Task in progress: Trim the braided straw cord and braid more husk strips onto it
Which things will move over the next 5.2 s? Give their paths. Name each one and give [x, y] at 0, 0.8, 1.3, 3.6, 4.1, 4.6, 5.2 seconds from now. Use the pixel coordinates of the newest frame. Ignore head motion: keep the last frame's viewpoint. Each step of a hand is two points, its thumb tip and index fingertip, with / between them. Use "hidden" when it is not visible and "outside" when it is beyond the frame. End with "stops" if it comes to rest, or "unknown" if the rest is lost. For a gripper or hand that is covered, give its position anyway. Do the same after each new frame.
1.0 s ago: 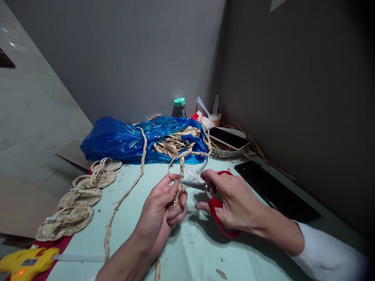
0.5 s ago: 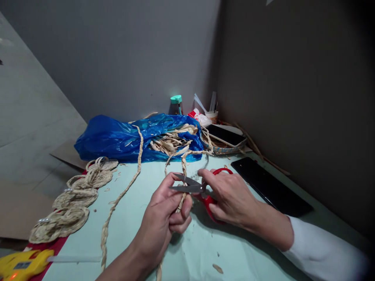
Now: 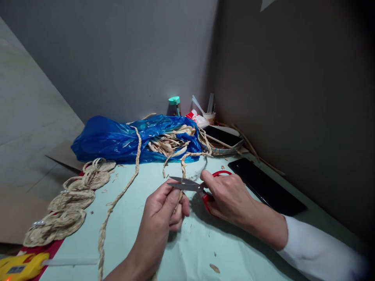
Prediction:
red-handled scissors: [202, 188] [218, 173] [212, 147] [212, 158] [212, 164] [208, 161] [205, 161]
long braided straw cord: [176, 206] [153, 178] [167, 179] [148, 220] [149, 222] [151, 210] [149, 209]
left hand: [182, 186]/[187, 191] [171, 161]/[168, 167] [185, 163]/[188, 171] unknown
right hand: [211, 194]/[205, 188] [197, 172]/[201, 173] [195, 144]/[197, 147] [194, 157]/[199, 157] [194, 156]/[197, 158] [196, 153]/[198, 156] [196, 156]/[197, 155]

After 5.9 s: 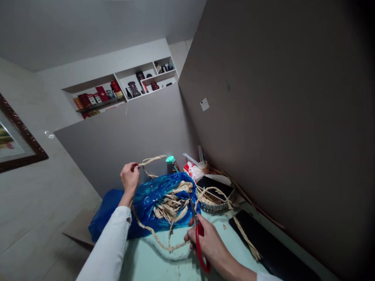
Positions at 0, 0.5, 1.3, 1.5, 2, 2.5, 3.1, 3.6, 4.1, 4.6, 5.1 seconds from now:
red-handled scissors: [197, 229] [200, 225] [198, 227] [196, 231] [204, 222] [192, 255] [192, 257] [192, 257] [197, 225] stops
long braided straw cord: [169, 248] [165, 254] outside outside outside outside outside outside outside outside outside
left hand: [137, 168]/[139, 166] [165, 207]/[168, 201] [183, 270]/[189, 277] [181, 271]/outside [168, 256]/[178, 257] [158, 257]/[167, 249] [166, 264]/outside [169, 263]/outside [180, 276]/[191, 277] [187, 274]/outside [168, 257]/[177, 254]
right hand: [188, 230]/[191, 225] [186, 223]/[193, 218] [185, 234]/[190, 224] [184, 238]/[190, 233] [190, 220]/[198, 226] [186, 268]/[187, 253] [199, 266]/[190, 249] [200, 266]/[195, 262] [183, 230]/[188, 221] [185, 231]/[191, 222] [187, 234]/[194, 232]

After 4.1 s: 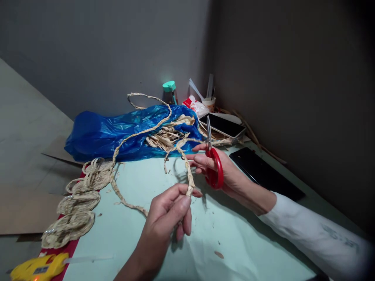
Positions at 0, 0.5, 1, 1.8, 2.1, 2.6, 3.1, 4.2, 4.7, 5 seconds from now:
red-handled scissors: [212, 153] [209, 152] [204, 155] [195, 175] [195, 175] [194, 176] [197, 173] [196, 178] [194, 176] [204, 157]
long braided straw cord: [180, 207] [183, 210] [168, 205] [163, 200] [165, 202] [162, 215] [164, 216] [166, 219] [165, 221] [165, 215]
left hand: [189, 194]/[198, 194] [194, 192]/[200, 200] [173, 179]/[181, 177] [172, 180]/[179, 199] [175, 183]/[179, 204] [176, 183]/[177, 204] [170, 178]/[176, 172] [173, 181]/[180, 188] [173, 179]/[181, 181] [178, 181]/[187, 180]
right hand: [194, 156]/[196, 149] [193, 158]/[199, 151] [192, 161]/[197, 160] [202, 181]/[194, 171] [205, 179]/[199, 175] [201, 175]/[200, 175] [197, 179]/[199, 175] [204, 179]/[201, 179] [202, 178]/[199, 177] [194, 164]/[197, 163]

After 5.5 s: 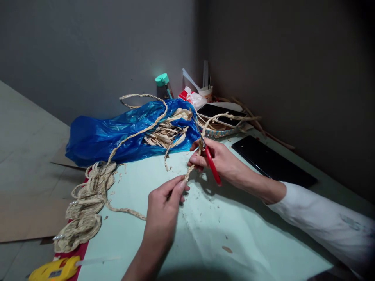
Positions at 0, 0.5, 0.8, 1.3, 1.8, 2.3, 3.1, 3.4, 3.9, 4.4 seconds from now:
red-handled scissors: [207, 152] [210, 143] [210, 143] [210, 144] [212, 144] [205, 154] [209, 143] [209, 143] [203, 152] [199, 151]
long braided straw cord: [167, 203] [161, 198] [161, 196] [159, 202] [162, 201] [171, 214] [174, 218] [175, 219] [181, 224] [172, 229]
left hand: [185, 182]/[188, 178] [179, 184]/[178, 183] [177, 183]/[177, 183] [176, 184]/[180, 190] [179, 183]/[180, 177] [194, 190]/[197, 189] [197, 194]/[200, 178] [193, 190]/[198, 183] [194, 185]/[193, 183] [181, 181]/[181, 174]
right hand: [189, 160]/[194, 152] [192, 154]/[194, 144] [192, 155]/[193, 146] [192, 158]/[195, 147] [193, 157]/[197, 152] [188, 167]/[198, 159] [194, 154]/[196, 144] [194, 154]/[197, 143] [186, 168]/[190, 151] [190, 167]/[197, 160]

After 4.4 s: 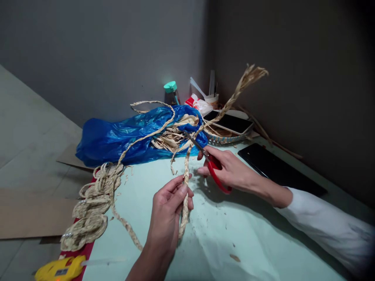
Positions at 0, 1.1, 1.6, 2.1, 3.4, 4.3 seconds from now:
red-handled scissors: [207, 156] [202, 173] [201, 173] [200, 172] [216, 158] [220, 149]
long braided straw cord: [181, 232] [178, 231] [178, 231] [175, 229] [172, 242] [158, 234]
left hand: [190, 185]/[189, 178] [188, 184]/[187, 180] [188, 185]/[187, 182] [185, 183]/[183, 180] [195, 187]/[197, 187] [187, 183]/[188, 181]
right hand: [198, 172]/[205, 165] [210, 174]/[206, 171] [212, 174]/[205, 172] [209, 172]/[204, 172] [198, 168]/[204, 162] [206, 155]/[208, 151]

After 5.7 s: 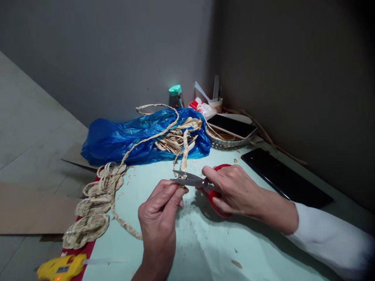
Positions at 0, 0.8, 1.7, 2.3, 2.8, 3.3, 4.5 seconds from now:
red-handled scissors: [206, 183] [228, 149] [221, 164] [221, 164] [219, 170] [218, 167] [211, 176]
long braided straw cord: [144, 237] [150, 244] [143, 254] [149, 250] [140, 255] [140, 253] [133, 259]
left hand: [185, 190]/[190, 192] [194, 190]/[197, 189] [192, 187]/[196, 190] [194, 197]/[198, 210] [191, 188]/[197, 191] [188, 191]/[196, 197] [184, 186]/[189, 192]
right hand: [218, 191]/[211, 186] [212, 152]/[210, 148] [202, 175]/[207, 170] [203, 182]/[206, 170] [202, 184]/[211, 176] [202, 179]/[201, 176] [217, 187]/[219, 181]

